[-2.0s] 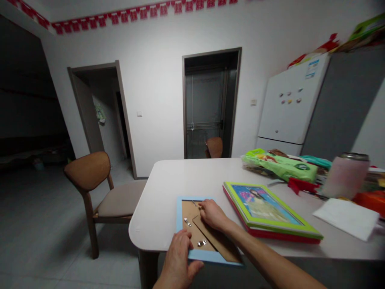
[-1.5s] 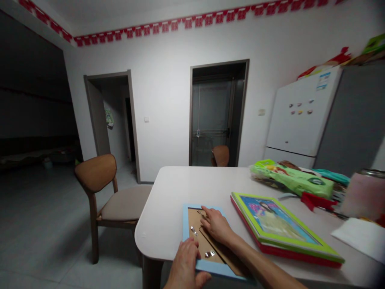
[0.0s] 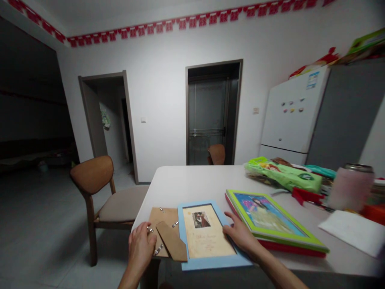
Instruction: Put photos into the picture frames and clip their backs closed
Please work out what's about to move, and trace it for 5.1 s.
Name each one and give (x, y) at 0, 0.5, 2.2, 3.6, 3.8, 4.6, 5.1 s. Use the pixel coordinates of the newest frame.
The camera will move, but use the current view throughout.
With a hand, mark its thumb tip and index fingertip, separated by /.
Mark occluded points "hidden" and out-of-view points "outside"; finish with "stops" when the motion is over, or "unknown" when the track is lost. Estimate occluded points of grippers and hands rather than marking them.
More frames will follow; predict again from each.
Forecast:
brown backing board with stand: (166, 232) (157, 234) (157, 234) (159, 230) (158, 229) (202, 232) (205, 234)
pink photo with cream paper backing: (206, 230) (196, 212) (184, 220) (205, 234) (205, 234) hidden hidden
left hand: (155, 234)/(155, 225) (202, 231)/(206, 216) unknown
right hand: (226, 226)/(225, 212) (220, 222)/(221, 205) (196, 216)/(193, 212) (157, 254)/(160, 234) (166, 251)/(161, 230) (216, 251)/(206, 237) (218, 229)/(215, 232)

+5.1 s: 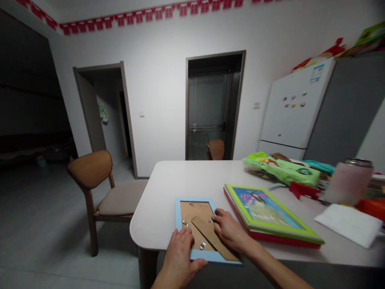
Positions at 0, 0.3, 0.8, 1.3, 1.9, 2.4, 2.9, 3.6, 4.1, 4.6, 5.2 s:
light blue picture frame: (203, 227) (204, 229) (202, 228) (199, 228) (197, 229) (202, 232) (329, 220) (278, 201) (221, 184) (207, 185) (207, 185)
pink photo with cream paper backing: hidden hidden hidden hidden hidden hidden (239, 203) (264, 201) (216, 186) (199, 180) hidden
lime green picture frame: (263, 208) (263, 208) (263, 208) (263, 208) (263, 208) (263, 208) (263, 208) (263, 208) (217, 197) (199, 184) (199, 184)
red picture frame: (263, 221) (263, 221) (263, 221) (263, 221) (263, 221) (263, 221) (263, 221) (263, 221) (217, 204) (203, 198) (203, 198)
left hand: (204, 267)/(197, 239) (203, 267)/(196, 235) (203, 267)/(197, 238) (204, 268)/(197, 244) (204, 276)/(197, 244) (213, 275)/(212, 251) (232, 206)/(215, 193) (248, 207)/(240, 199) (203, 190)/(202, 191) (184, 177)/(180, 174) (216, 163)/(210, 161)
right hand: (215, 222)/(212, 224) (210, 239)/(204, 233) (202, 244)/(193, 238) (190, 234)/(187, 234) (191, 205)/(195, 207) (207, 202)/(206, 207) unknown

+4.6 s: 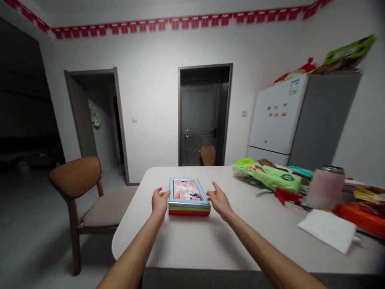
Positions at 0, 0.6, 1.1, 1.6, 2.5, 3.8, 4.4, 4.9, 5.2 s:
light blue picture frame: (187, 190) (187, 190) (187, 190) (193, 202) (212, 260) (202, 258) stops
brown backing board with stand: hidden hidden hidden hidden (231, 268) (200, 264) (198, 263) (197, 264) (201, 269)
pink photo with cream paper backing: (187, 189) hidden hidden (191, 201) hidden hidden hidden hidden hidden
left hand: (171, 186)/(168, 183) (196, 176)/(193, 171) (172, 171)/(188, 195) (183, 210)/(184, 207) outside/(224, 279) (184, 268)/(180, 240) stops
right hand: (208, 191)/(212, 181) (215, 180)/(209, 170) (199, 173)/(197, 196) (190, 224)/(190, 216) (230, 256)/(221, 243) (191, 249)/(188, 249) (191, 227)/(191, 232) (201, 252)/(192, 239) (208, 288)/(202, 279)

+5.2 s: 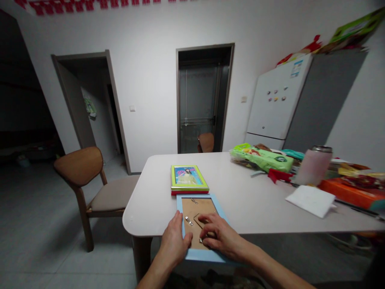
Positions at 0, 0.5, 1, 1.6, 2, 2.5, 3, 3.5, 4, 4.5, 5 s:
light blue picture frame: (203, 224) (207, 227) (206, 224) (211, 221) (209, 225) (212, 225) (206, 227) stops
brown backing board with stand: (203, 223) (207, 219) (163, 220) (150, 223) stops
pink photo with cream paper backing: hidden hidden (204, 223) (207, 215) (178, 213) (177, 223) (175, 218) (206, 217) (207, 220) (204, 222) (203, 223)
left hand: (188, 233)/(181, 212) (191, 225)/(185, 211) (151, 214)/(152, 217) (213, 240)/(204, 211) (168, 212)/(168, 200) (162, 233)/(160, 228) (177, 240)/(184, 220) (192, 226)/(186, 211) (201, 268)/(198, 233) (202, 272)/(202, 241) (172, 265)/(179, 232)
right hand: (207, 244)/(202, 239) (210, 223)/(201, 209) (220, 217)/(219, 208) (223, 208)/(224, 193) (225, 212)/(223, 201) (224, 213)/(224, 209) (207, 217)/(203, 210) (217, 208)/(213, 197) (216, 208)/(209, 200) (212, 210)/(214, 211) (198, 215)/(195, 210)

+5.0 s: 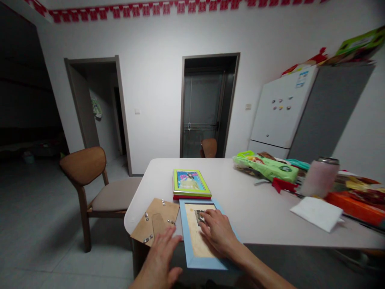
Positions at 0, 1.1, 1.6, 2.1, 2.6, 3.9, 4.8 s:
brown backing board with stand: (158, 223) (215, 232) (212, 230) (213, 229) (213, 230) (213, 233) (206, 230)
left hand: (173, 269)/(181, 237) (210, 256)/(209, 244) (212, 279)/(206, 247) (211, 274)/(205, 245) (212, 276)/(204, 239) (212, 277)/(206, 252) (208, 277)/(202, 250)
right hand: (200, 221)/(198, 216) (229, 249)/(216, 232) (228, 228)/(222, 226) (228, 226)/(220, 223) (228, 227)/(221, 227) (218, 250)/(213, 255) (196, 223)/(195, 229)

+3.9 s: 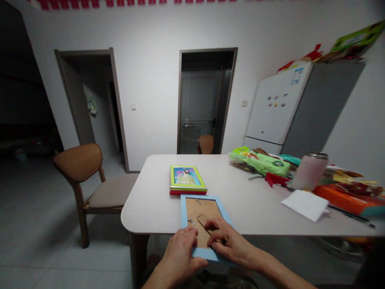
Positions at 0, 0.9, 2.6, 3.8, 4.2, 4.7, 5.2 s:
light blue picture frame: (207, 225) (203, 224) (239, 197) (246, 205) stops
pink photo with cream paper backing: hidden hidden (239, 195) (246, 205) stops
lime green picture frame: (186, 177) (186, 177) (186, 177) (186, 176) (189, 193) (209, 224) (202, 227)
left hand: (206, 266)/(201, 243) (202, 266)/(197, 242) (232, 210)/(221, 193) (187, 196)/(186, 196) (189, 203)/(185, 194) (214, 258)/(223, 242) (210, 265)/(220, 246)
right hand: (212, 241)/(207, 246) (191, 217)/(190, 222) (256, 201)/(251, 194) (193, 192)/(190, 187) (194, 204)/(191, 191) (223, 215)/(213, 206) (219, 220)/(211, 208)

